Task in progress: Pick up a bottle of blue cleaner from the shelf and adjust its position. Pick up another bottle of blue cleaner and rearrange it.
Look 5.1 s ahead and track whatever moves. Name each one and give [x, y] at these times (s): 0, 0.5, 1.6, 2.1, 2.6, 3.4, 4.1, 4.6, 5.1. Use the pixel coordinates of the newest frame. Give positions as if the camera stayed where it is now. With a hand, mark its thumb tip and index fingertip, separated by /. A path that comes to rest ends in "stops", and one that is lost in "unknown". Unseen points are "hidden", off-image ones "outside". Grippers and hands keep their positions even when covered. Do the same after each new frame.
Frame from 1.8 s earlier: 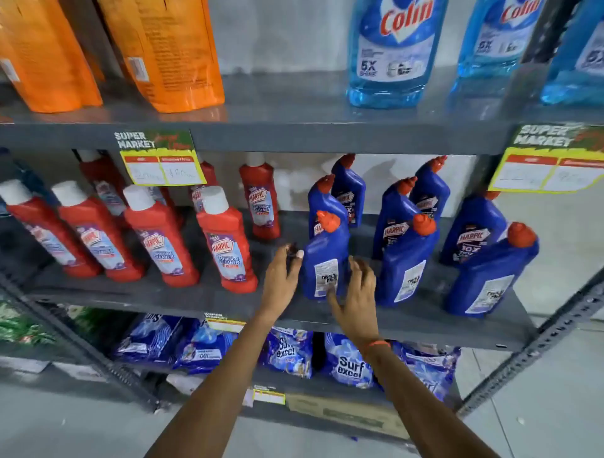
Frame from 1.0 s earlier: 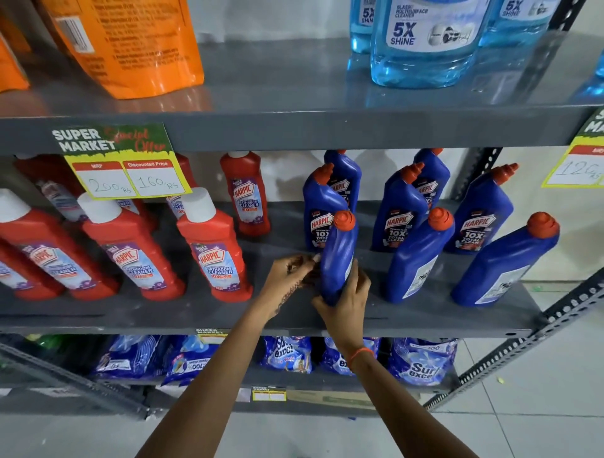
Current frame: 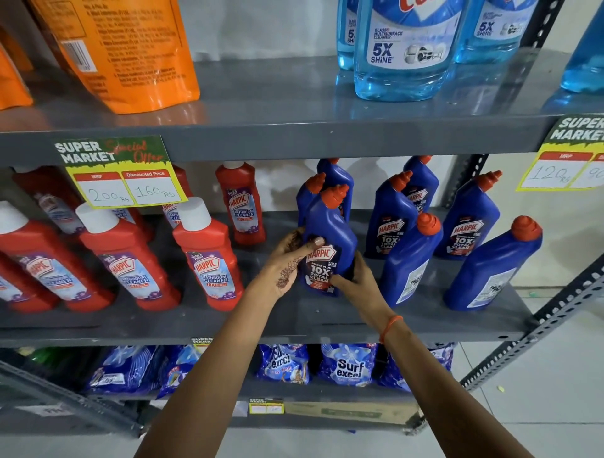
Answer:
blue Harpic cleaner bottle: [329, 246] [324, 261] [320, 266] stops
blue Harpic cleaner bottle: [409, 261] [409, 261] [409, 261] [408, 262] [415, 246] [413, 260] stops
left hand: [324, 245]/[321, 232] [323, 268]/[315, 254] [405, 260]/[382, 224] [413, 244]/[412, 234] [413, 225]/[417, 220] [426, 251]/[415, 233] [425, 254]/[414, 244] [434, 253]/[392, 230] [510, 253]/[486, 230]
right hand: [329, 280]/[336, 253] [331, 293]/[339, 268] [410, 288]/[433, 254] [376, 295]/[422, 271] [394, 285]/[421, 246] [412, 287]/[411, 265] [411, 287]/[409, 264] [422, 289]/[434, 257] [535, 283]/[534, 269]

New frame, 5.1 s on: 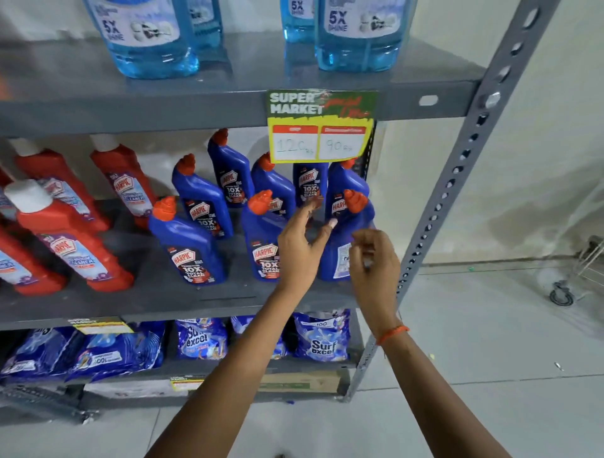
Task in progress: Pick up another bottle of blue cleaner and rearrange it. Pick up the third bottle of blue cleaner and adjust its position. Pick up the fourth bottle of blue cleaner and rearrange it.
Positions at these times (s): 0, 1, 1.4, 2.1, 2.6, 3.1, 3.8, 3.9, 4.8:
blue Harpic cleaner bottle: [344, 241] [351, 229] [346, 233] [348, 240] [353, 245] stops
left hand: [334, 224]/[320, 203] [358, 210]/[353, 195] [358, 212]/[334, 204] [341, 266]/[329, 251] [345, 273]/[334, 258] [341, 272]/[325, 252] [249, 266]/[234, 251] [252, 274]/[236, 256] [264, 281]/[257, 271]
right hand: [354, 251]/[354, 238] [342, 253]/[355, 231] [349, 250]/[353, 226] [360, 268]/[357, 251] [363, 277]/[363, 258] [358, 274]/[380, 251] [276, 262]/[296, 241] [275, 263]/[295, 246] [280, 275]/[282, 261]

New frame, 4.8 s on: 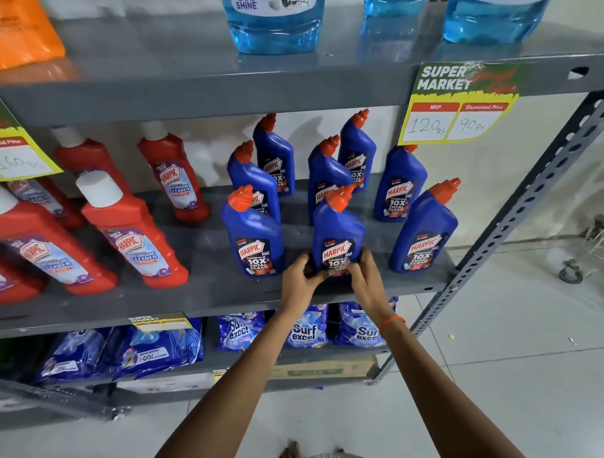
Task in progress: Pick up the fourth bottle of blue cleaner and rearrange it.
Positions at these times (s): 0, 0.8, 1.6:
left hand: [332, 270]/[320, 260] [250, 249]/[222, 236] [250, 278]/[241, 263]
right hand: [347, 263]/[347, 250] [275, 259]/[281, 227] [259, 282]/[271, 265]

